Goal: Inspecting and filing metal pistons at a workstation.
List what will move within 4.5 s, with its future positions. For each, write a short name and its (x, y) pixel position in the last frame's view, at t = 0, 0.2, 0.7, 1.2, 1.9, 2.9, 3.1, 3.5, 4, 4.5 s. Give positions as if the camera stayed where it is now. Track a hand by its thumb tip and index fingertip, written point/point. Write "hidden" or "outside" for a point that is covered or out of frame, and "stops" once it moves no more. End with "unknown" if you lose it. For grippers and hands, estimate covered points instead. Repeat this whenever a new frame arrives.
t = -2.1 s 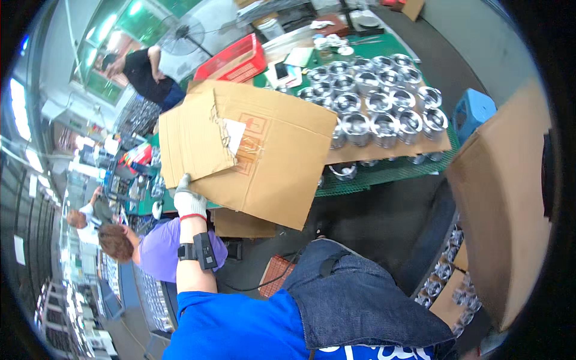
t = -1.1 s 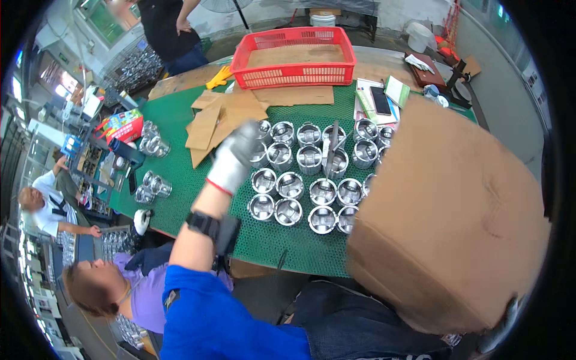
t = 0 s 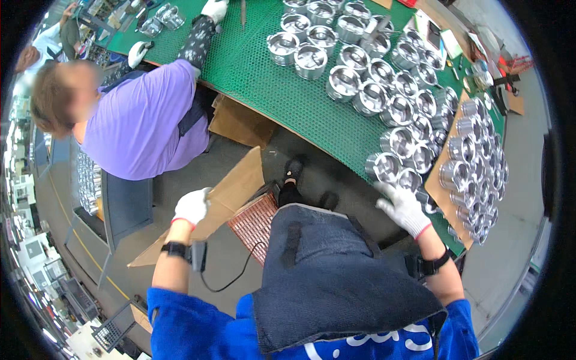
large cardboard sheet: (216, 202) (228, 187) (232, 155) (266, 145) stops
bunch of metal pistons: hidden hidden hidden hidden (429, 352) (400, 288) (399, 286) (404, 284) (412, 278) (421, 277)
bunch of metal pistons: hidden hidden hidden hidden (419, 358) (374, 305) (372, 303) (370, 301) (354, 317) (371, 335)
left hand: (208, 200)/(209, 189) (223, 173)/(225, 166) (225, 125)/(222, 125) (296, 156)/(301, 148) (462, 339)/(462, 339) (401, 290)/(397, 297) (402, 289)/(399, 294) (405, 286)/(402, 292) (418, 292)/(415, 296) (434, 296)/(436, 301)
right hand: (380, 204)/(379, 184) (381, 216)/(381, 197) (361, 236)/(365, 223) (355, 295)/(361, 287) outside (380, 306)/(378, 310) (376, 310)/(376, 308) (376, 305)/(376, 304) (358, 323)/(362, 320) (364, 340)/(371, 337)

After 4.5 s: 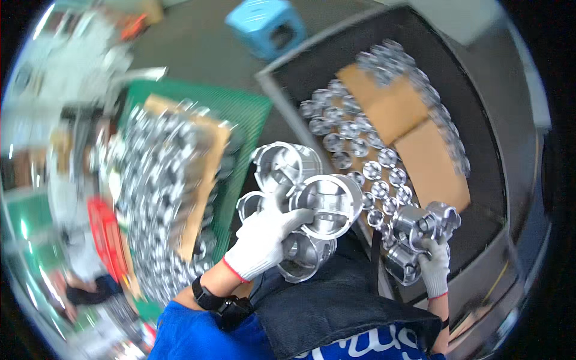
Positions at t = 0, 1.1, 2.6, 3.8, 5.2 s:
bunch of metal pistons: (297, 209) (210, 319) (220, 339) (223, 345) (167, 313)
bunch of metal pistons: (421, 238) (185, 322) (200, 267) (187, 247) (199, 250)
left hand: (290, 236)/(309, 215) (208, 326)/(201, 322) (212, 345)/(204, 338) (214, 350)/(205, 344) (161, 315)/(162, 314)
right hand: (422, 256)/(422, 243) (186, 327)/(187, 327) (192, 268)/(182, 263) (182, 247)/(162, 237) (205, 231)/(184, 229)

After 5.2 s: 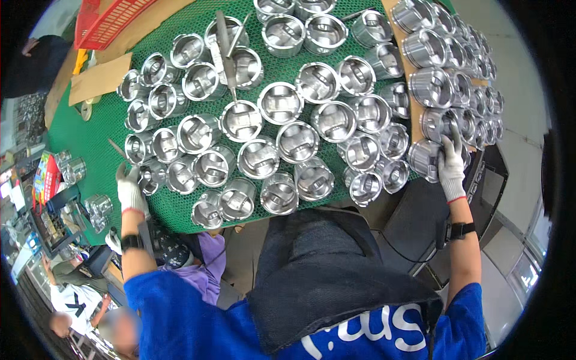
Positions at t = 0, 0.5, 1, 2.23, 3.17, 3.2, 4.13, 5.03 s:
left hand: (137, 165)/(133, 162) (245, 275)/(246, 267) (121, 185)/(116, 184) (278, 243)/(277, 243) (278, 232)/(278, 225) (280, 231)/(280, 224) (298, 229)/(302, 222) (277, 244)/(277, 238)
right hand: (444, 152)/(442, 135) (449, 166)/(456, 150) (375, 263)/(374, 260) (377, 220)/(376, 216) (363, 185)/(362, 180) (363, 182)/(363, 178) (332, 285)/(333, 271) (358, 215)/(350, 207)

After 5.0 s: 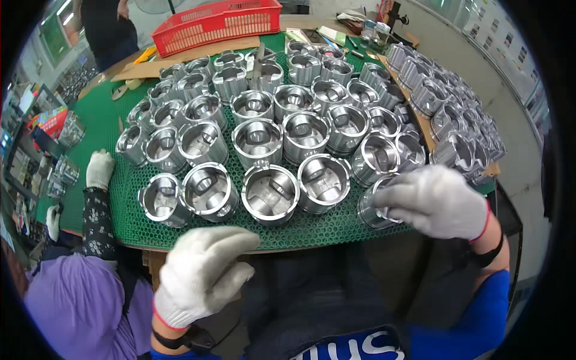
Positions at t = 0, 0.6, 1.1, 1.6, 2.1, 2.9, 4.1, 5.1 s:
flat metal file: (257, 65) (257, 65) (255, 56) (266, 37) (404, 177) (375, 142) stops
thin metal deburring scraper: (267, 58) (267, 58) (270, 57) (277, 37) (419, 160) (421, 228) (407, 248) hidden
shiny metal piston: (270, 193) (270, 193) (270, 193) (270, 193) (270, 193) (270, 193) (270, 193) (129, 201)
left hand: (251, 265)/(256, 238) (236, 66)/(231, 56) (253, 67)/(246, 65) (259, 42)/(257, 43) (401, 175)/(399, 160) (378, 125)/(370, 117) (228, 237)/(227, 226) (137, 220)/(126, 206)
right hand: (396, 211)/(383, 197) (371, 233)/(367, 208) (367, 233)/(363, 210) (369, 230)/(367, 204) (428, 152)/(407, 147) (409, 227)/(406, 217) (384, 245)/(385, 230) (348, 248)/(336, 238)

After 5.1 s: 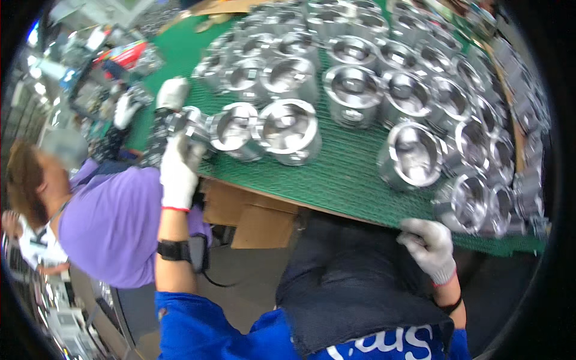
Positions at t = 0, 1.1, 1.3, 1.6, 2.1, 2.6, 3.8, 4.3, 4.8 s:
thin metal deburring scraper: hidden (471, 266) (463, 247) (464, 243) (437, 234) (405, 224) (388, 255) (501, 291) hidden
shiny metal piston: (191, 129) (204, 101) (204, 101) (204, 101) (204, 101) (204, 101) (204, 101) hidden hidden
shiny metal piston: (410, 156) (356, 198) (355, 205) (357, 203) (346, 215) (362, 219) (338, 159) (351, 168) (351, 168)
shiny metal piston: (462, 203) (462, 203) (456, 197) (448, 196) (428, 155) stops
left hand: (196, 149)/(187, 133) (347, 240)/(348, 222) (343, 247)/(344, 227) (344, 242)/(342, 222) (311, 201)/(308, 182) (344, 207)/(344, 183) (346, 193)/(344, 171) (330, 269)/(326, 286) (108, 124)/(107, 127)
right hand: (409, 238)/(403, 222) (449, 254)/(467, 224) (449, 237)/(467, 213) (443, 233)/(453, 217) (435, 228)/(424, 206) (421, 231)/(408, 219) (399, 262)/(390, 243) unknown

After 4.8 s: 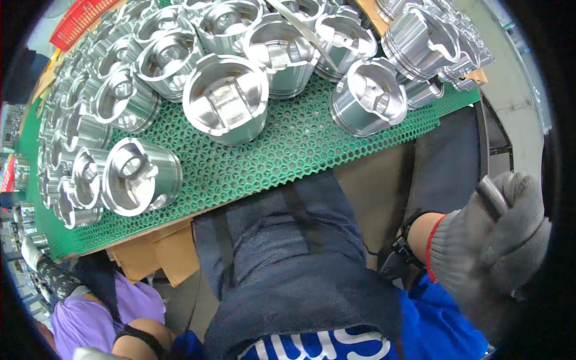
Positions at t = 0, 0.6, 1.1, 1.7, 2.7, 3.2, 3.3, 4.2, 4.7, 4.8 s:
thin metal deburring scraper: (495, 200) (488, 225) (354, 196) (205, 161) (209, 165) (211, 166) (219, 192) (280, 181) (224, 205) (230, 221)
shiny metal piston: (141, 176) (141, 176) (145, 169) (159, 175) (149, 180) (158, 166) (163, 172) (187, 187) (208, 175) (210, 176)
left hand: (28, 237)/(30, 240) outside/(75, 350) (147, 207)/(139, 193) (153, 178)/(146, 172) (179, 226)/(151, 200) (183, 201)/(173, 195) (197, 212)/(185, 202) (177, 172)/(166, 134) (202, 173)/(201, 135) (193, 167)/(201, 131)

